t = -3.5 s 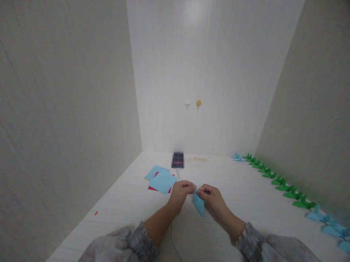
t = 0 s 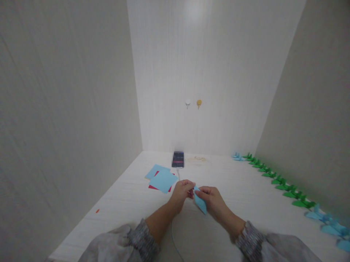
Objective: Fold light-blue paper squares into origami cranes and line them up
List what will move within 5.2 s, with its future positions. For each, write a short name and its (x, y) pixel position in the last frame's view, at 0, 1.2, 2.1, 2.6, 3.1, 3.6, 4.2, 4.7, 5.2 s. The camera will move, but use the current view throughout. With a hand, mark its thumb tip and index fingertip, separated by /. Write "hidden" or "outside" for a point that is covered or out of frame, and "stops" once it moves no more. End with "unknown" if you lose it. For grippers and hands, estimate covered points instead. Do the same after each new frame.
folded light-blue origami paper: (200, 201) (200, 197) (199, 191) (199, 190) (197, 191) (199, 196) (197, 191) (197, 195) (196, 194)
left hand: (196, 183)/(194, 189) (198, 188)/(194, 191) (197, 184)/(193, 190) (196, 184)/(193, 190) (194, 182)/(190, 188) (193, 180)/(193, 193) (195, 184)/(194, 187) (197, 187)/(192, 182) (197, 189)/(194, 180)
right hand: (196, 191)/(197, 198) (198, 194)/(201, 190) (196, 195)/(198, 191) (196, 197)/(198, 188) (196, 200)/(196, 188) (197, 194)/(198, 195) (197, 196)/(195, 188) (198, 193)/(196, 189) (201, 189)/(197, 189)

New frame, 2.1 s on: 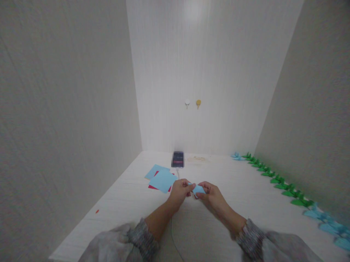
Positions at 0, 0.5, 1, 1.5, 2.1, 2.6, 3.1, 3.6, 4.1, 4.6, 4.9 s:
left hand: (196, 184)/(193, 189) (195, 184)/(193, 190) (193, 182)/(190, 188) (193, 180)/(192, 193) (194, 183)/(194, 187) (196, 186)/(191, 182) (196, 188)/(193, 180) (194, 184)/(193, 177) (194, 183)/(194, 178) (195, 187)/(196, 180) (197, 194)/(191, 177)
right hand: (195, 195)/(197, 190) (195, 196)/(197, 187) (195, 200)/(196, 187) (196, 194)/(197, 195) (196, 195)/(194, 188) (197, 193)/(196, 188) (200, 189)/(196, 188) (202, 187)/(198, 181) (200, 190)/(199, 185) (199, 191)/(202, 190) (200, 190)/(202, 189)

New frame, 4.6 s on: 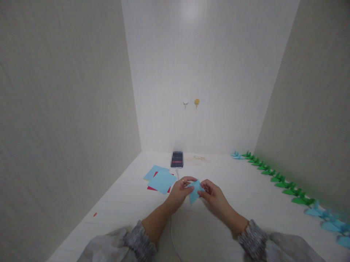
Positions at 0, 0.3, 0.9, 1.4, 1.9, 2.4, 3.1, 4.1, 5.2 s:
folded light-blue origami paper: (195, 190) (195, 187) (196, 186) (198, 185) (199, 187) (198, 187) (200, 188) (198, 198) (193, 187)
left hand: (194, 187)/(196, 180) (197, 194)/(191, 177) (197, 192)/(191, 179) (197, 190)/(192, 180) (197, 190)/(193, 181) (196, 188)/(192, 180) (194, 183)/(193, 179) (198, 190)/(199, 183) (199, 196)/(195, 179)
right hand: (199, 192)/(202, 190) (200, 191)/(202, 189) (199, 192)/(194, 191) (199, 189)/(199, 190) (200, 188)/(198, 188) (199, 190)/(194, 188) (201, 190)/(196, 188) (197, 197)/(197, 203) (200, 190)/(198, 193)

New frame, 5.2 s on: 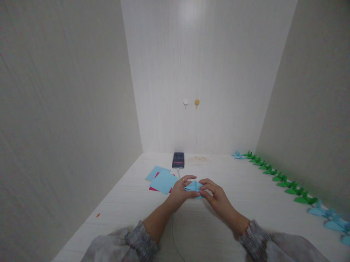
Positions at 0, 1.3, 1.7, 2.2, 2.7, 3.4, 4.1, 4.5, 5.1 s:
folded light-blue origami paper: (194, 188) (198, 193) (199, 194) (199, 193) (199, 193) (194, 185) stops
right hand: (201, 190)/(200, 194) (201, 195)/(198, 196) (202, 195)/(200, 193) (202, 193)/(199, 190) (202, 191)/(199, 190) (202, 186)/(197, 186) (200, 188)/(201, 191) stops

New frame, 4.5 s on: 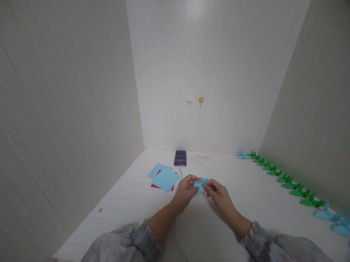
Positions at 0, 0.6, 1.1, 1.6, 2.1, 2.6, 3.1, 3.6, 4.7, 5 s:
left hand: (201, 188)/(200, 181) (203, 189)/(199, 182) (205, 191)/(200, 184) (204, 192)/(201, 186) (205, 194)/(201, 188) (206, 194)/(202, 187) (203, 194)/(200, 187) (203, 192)/(200, 186) (203, 192)/(200, 184) (201, 189)/(197, 180)
right hand: (204, 185)/(206, 190) (204, 185)/(206, 191) (206, 183)/(207, 188) (208, 182)/(206, 187) (208, 183)/(206, 187) (210, 181)/(209, 188) (208, 182)/(207, 188) (210, 181)/(209, 189) (202, 187)/(202, 190) (204, 187)/(203, 191)

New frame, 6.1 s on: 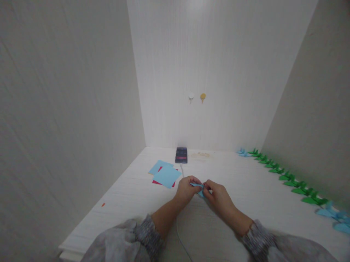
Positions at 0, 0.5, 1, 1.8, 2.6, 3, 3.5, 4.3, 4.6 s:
left hand: (201, 188)/(201, 185) (202, 186)/(202, 183) (201, 179)/(197, 174) (199, 177)/(198, 172) (197, 179)/(196, 173) (197, 177)/(195, 173) (197, 178)/(195, 173) stops
right hand: (206, 188)/(204, 192) (207, 187)/(202, 185) (208, 181)/(206, 183) (207, 183)/(205, 187) (205, 185)/(198, 182) (204, 185)/(198, 182) (204, 188)/(198, 178) (204, 189)/(196, 177) (204, 189)/(195, 177)

